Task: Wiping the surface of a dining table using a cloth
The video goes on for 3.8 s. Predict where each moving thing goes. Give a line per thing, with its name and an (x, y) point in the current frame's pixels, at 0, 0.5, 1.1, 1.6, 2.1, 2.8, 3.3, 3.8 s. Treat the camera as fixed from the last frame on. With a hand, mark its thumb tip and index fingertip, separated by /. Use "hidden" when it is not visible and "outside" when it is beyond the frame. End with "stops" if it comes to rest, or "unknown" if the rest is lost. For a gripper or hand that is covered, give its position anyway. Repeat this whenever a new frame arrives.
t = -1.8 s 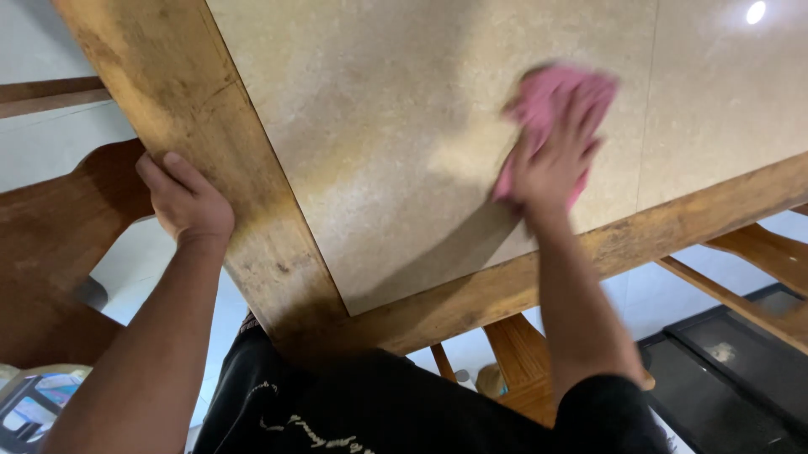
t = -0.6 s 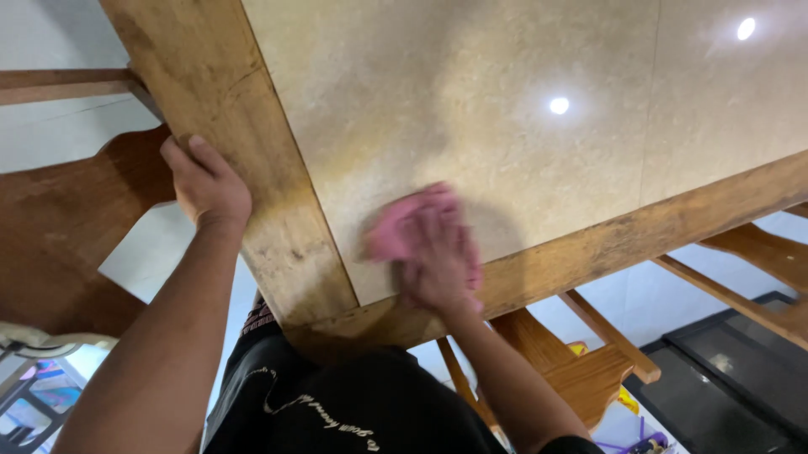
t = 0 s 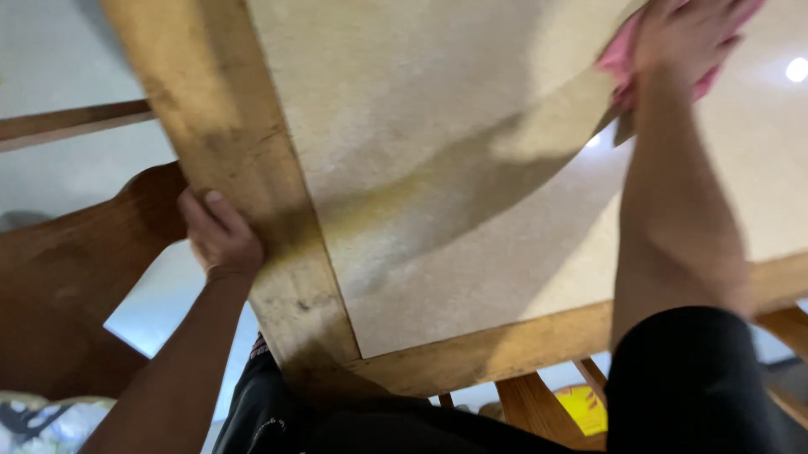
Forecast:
pink cloth: (669, 44) (377, 68) (367, 320) (338, 372) (324, 372) (194, 179) outside outside
left hand: (211, 194)/(204, 186) (207, 192)/(195, 180) (217, 177)/(204, 172) (231, 168)/(219, 144) outside outside outside unknown
right hand: outside (347, 118)/(314, 70) (338, 340)/(339, 305) (306, 379)/(322, 351) (294, 368)/(314, 343) (144, 155)/(189, 111) outside outside

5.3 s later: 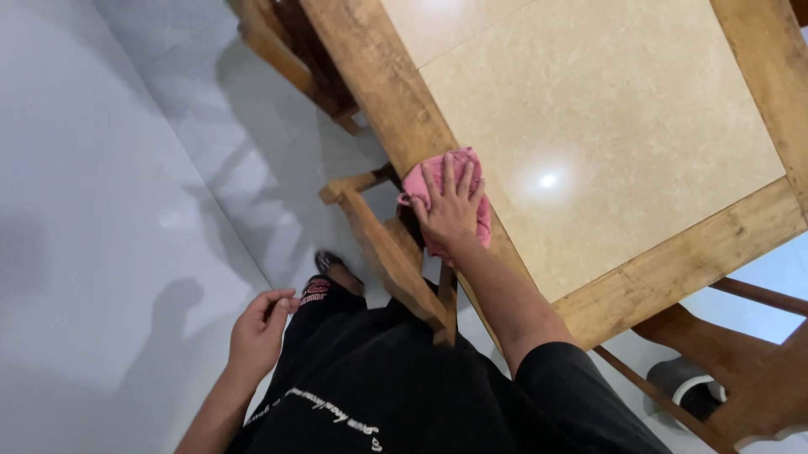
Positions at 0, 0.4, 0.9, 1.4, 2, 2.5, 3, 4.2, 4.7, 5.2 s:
pink cloth: (447, 199) (411, 120) outside outside (414, 117) (484, 243) (410, 101) (386, 60) (520, 290) (531, 291)
left hand: (285, 301)/(293, 294) (256, 211)/(267, 211) (191, 136)/(203, 141) (161, 125)/(177, 133) (227, 88)/(241, 91) (303, 130)/(314, 133) outside outside unknown
right hand: (412, 195)/(425, 161) (375, 119)/(392, 86) outside outside (380, 120)/(397, 85) (449, 242)/(465, 208) (374, 99)/(393, 64) (340, 57)/(359, 25) (493, 273)/(522, 256) (517, 269)/(554, 270)

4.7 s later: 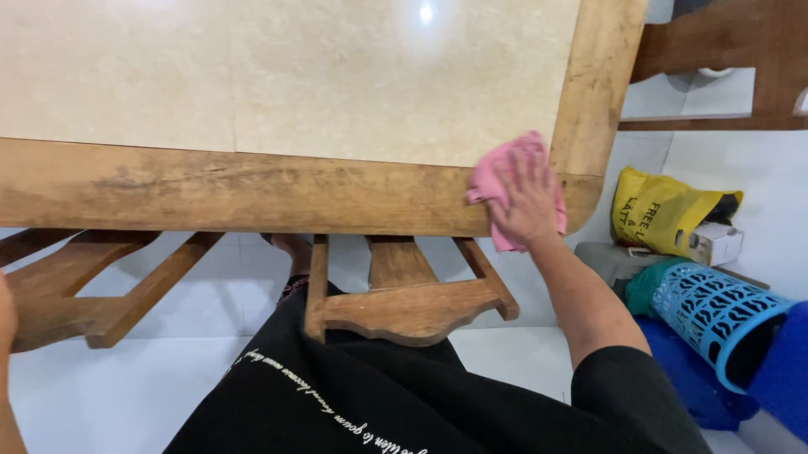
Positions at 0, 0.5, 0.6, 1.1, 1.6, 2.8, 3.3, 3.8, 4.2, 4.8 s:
pink cloth: (518, 189) (527, 183) (482, 180) (216, 179) outside (453, 185) (552, 190) (285, 184) (55, 167) outside
right hand: (485, 199)/(490, 162) (499, 181)/(525, 146) (448, 186)/(465, 143) (187, 218)/(175, 169) outside (422, 203)/(422, 160) (533, 169)/(574, 163) (256, 225)/(241, 171) (26, 213)/outside outside

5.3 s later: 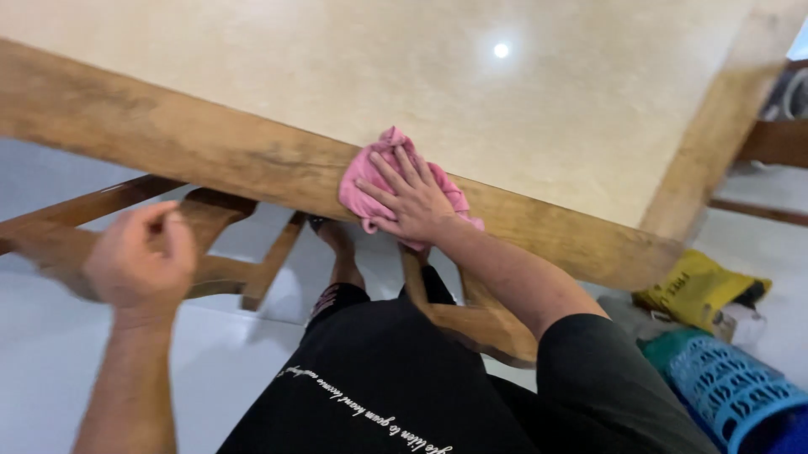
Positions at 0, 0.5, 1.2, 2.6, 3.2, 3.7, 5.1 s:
pink cloth: (403, 189) (629, 250) (477, 185) (523, 150) (634, 180) (503, 37) (497, 29)
left hand: (166, 213)/(169, 203) (127, 200)/(132, 192) (173, 210)/(175, 199) (300, 184)/(300, 171) (392, 126)/(371, 97) (391, 119)/(368, 91) (393, 120)/(373, 86)
right hand: (367, 222)/(354, 178) (603, 239)/(633, 213) (433, 193)/(452, 148) (491, 141)/(512, 105) (613, 157)/(649, 140) (470, 8)/outside (463, 21)/outside

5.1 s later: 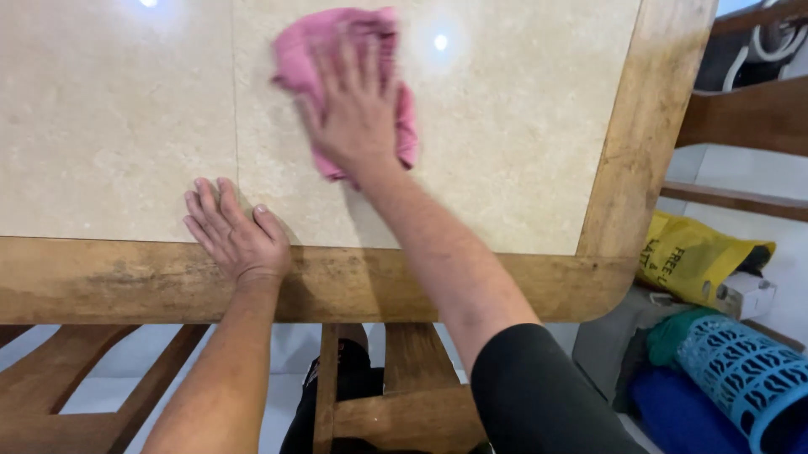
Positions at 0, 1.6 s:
pink cloth: (350, 88) (676, 30)
left hand: (261, 211)/(225, 181) (278, 216)/(245, 187)
right hand: (303, 90)/(331, 35) outside

